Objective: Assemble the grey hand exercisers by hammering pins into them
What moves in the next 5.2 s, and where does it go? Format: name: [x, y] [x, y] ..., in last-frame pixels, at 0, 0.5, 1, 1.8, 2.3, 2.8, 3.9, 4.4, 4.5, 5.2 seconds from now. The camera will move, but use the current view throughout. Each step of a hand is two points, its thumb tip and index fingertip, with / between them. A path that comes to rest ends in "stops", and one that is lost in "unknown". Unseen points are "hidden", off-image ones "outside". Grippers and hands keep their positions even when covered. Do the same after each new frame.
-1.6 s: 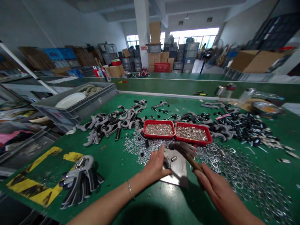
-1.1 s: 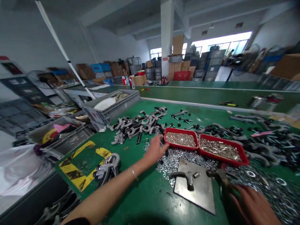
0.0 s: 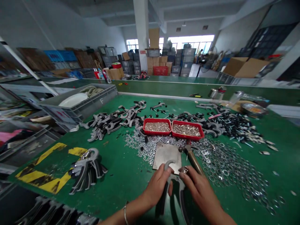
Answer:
wooden-handled claw hammer: [196, 166] [196, 166] [196, 166] [196, 166] [196, 166] [196, 166] [189, 154] [201, 165] [213, 172] [199, 162]
grey exerciser handle with spring and knob: [181, 186] [183, 191] [184, 204] [166, 153] [166, 153] [167, 152] [171, 155] [170, 156] [163, 161] [162, 158]
grey hooked exerciser handle: [165, 181] [172, 184] [176, 197] [168, 163] [168, 163] [168, 162] [169, 162] [168, 161] [170, 162] [171, 161]
left hand: [170, 168]/[173, 174] [176, 177]/[177, 175] [187, 211]/[181, 184] unknown
right hand: [181, 173]/[181, 177] [183, 177]/[180, 180] [180, 189]/[176, 184] [185, 130]/[185, 130] [183, 140]/[181, 141] [177, 145]/[178, 147] [186, 155]/[187, 159] [198, 160]/[198, 172] [212, 167]/[214, 178] [187, 144]/[188, 144]

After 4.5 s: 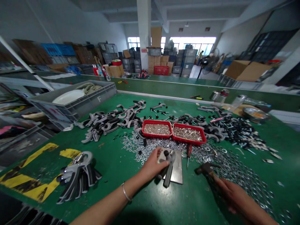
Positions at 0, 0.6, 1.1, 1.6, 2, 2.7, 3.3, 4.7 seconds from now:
wooden-handled claw hammer: [217, 184] [208, 179] stops
red-handled screwdriver: [189, 154] [192, 151] [176, 152] [168, 145] [176, 149] [186, 164] stops
left hand: [167, 160]/[163, 148] [162, 168]/[163, 158] [162, 168]/[162, 158] [163, 168]/[161, 159] [163, 168]/[161, 159] [155, 128]/[153, 126] [161, 144]/[162, 146] [161, 162]/[166, 160]
right hand: [215, 177]/[216, 189] [189, 150]/[190, 150] [174, 149]/[176, 152] [167, 146]/[169, 148] [175, 148]/[176, 152] [167, 132]/[169, 133] [166, 130]/[168, 129] [183, 161]/[184, 163]

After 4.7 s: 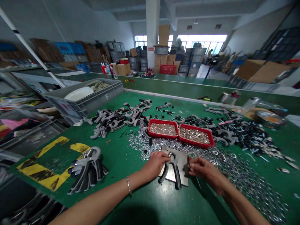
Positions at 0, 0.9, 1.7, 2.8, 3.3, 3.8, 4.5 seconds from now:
wooden-handled claw hammer: [219, 184] [219, 184] [226, 185] [202, 178] [200, 176] [197, 169] [200, 174]
left hand: [167, 162]/[172, 160] [158, 126]/[160, 125] [163, 147]/[160, 147] [170, 149]/[171, 151] [171, 153]/[172, 154] [172, 152]/[171, 153] [172, 154]/[171, 155]
right hand: [190, 164]/[191, 165] [173, 163]/[171, 163] [230, 198]/[232, 199] [200, 183]/[196, 184] [196, 180]/[194, 184] [195, 173]/[196, 181] [197, 177]/[198, 185]

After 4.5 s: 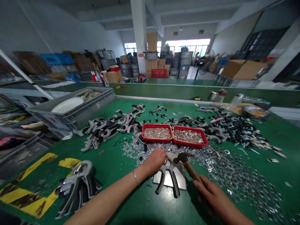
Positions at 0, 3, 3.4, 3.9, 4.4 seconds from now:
wooden-handled claw hammer: [195, 176] [213, 198] stops
grey slotted exerciser handle: hidden [104, 105] [152, 172] [148, 183] [146, 195]
metal coil spring: hidden [268, 160] [210, 190] [173, 202] [170, 207]
left hand: [167, 159]/[167, 159] [107, 102]/[103, 103] [149, 175]/[156, 169] [145, 181]/[147, 181] [143, 193]/[147, 192]
right hand: [193, 180]/[195, 188] [266, 156]/[261, 160] [212, 193]/[207, 188] [177, 197]/[176, 200] [173, 200]/[172, 203]

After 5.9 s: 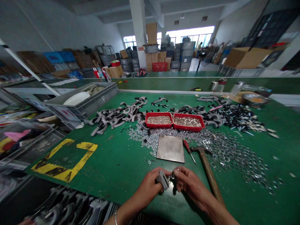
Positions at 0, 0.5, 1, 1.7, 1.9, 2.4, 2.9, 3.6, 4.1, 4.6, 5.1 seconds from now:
grey slotted exerciser handle: [162, 180] [169, 167] [181, 193] [176, 165] [172, 167] [173, 155] [172, 158] [170, 164] [167, 161] [169, 160] [167, 163]
metal coil spring: [173, 176] [184, 168] [186, 180] [172, 157] [169, 158] [169, 146] [167, 148] [164, 150] [163, 149] [167, 150] [164, 153]
adjusting screw with black knob: hidden hidden hidden hidden hidden hidden hidden [180, 162] [176, 163] stops
left hand: [165, 181]/[169, 174] [173, 169]/[170, 164] [181, 183]/[183, 188] [178, 160]/[180, 162] [175, 162]/[175, 160] [175, 148]/[176, 153] unknown
right hand: [176, 171]/[176, 175] [181, 167]/[181, 166] [196, 174]/[193, 176] [188, 166]/[183, 166] [181, 170]/[179, 170] [209, 151]/[204, 147] [236, 130]/[236, 129] [184, 168]/[179, 161] [178, 167]/[178, 166] [178, 160]/[175, 167] [172, 171]/[174, 170]

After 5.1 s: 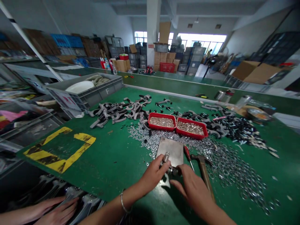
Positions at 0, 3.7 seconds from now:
wooden-handled claw hammer: [205, 174] [204, 167]
grey slotted exerciser handle: [168, 169] [170, 153]
metal coil spring: [166, 157] [176, 148]
adjusting screw with black knob: [175, 171] [172, 157]
left hand: [170, 162]/[171, 166] [170, 147]/[170, 147]
right hand: [173, 178]/[174, 177] [207, 178]/[204, 174]

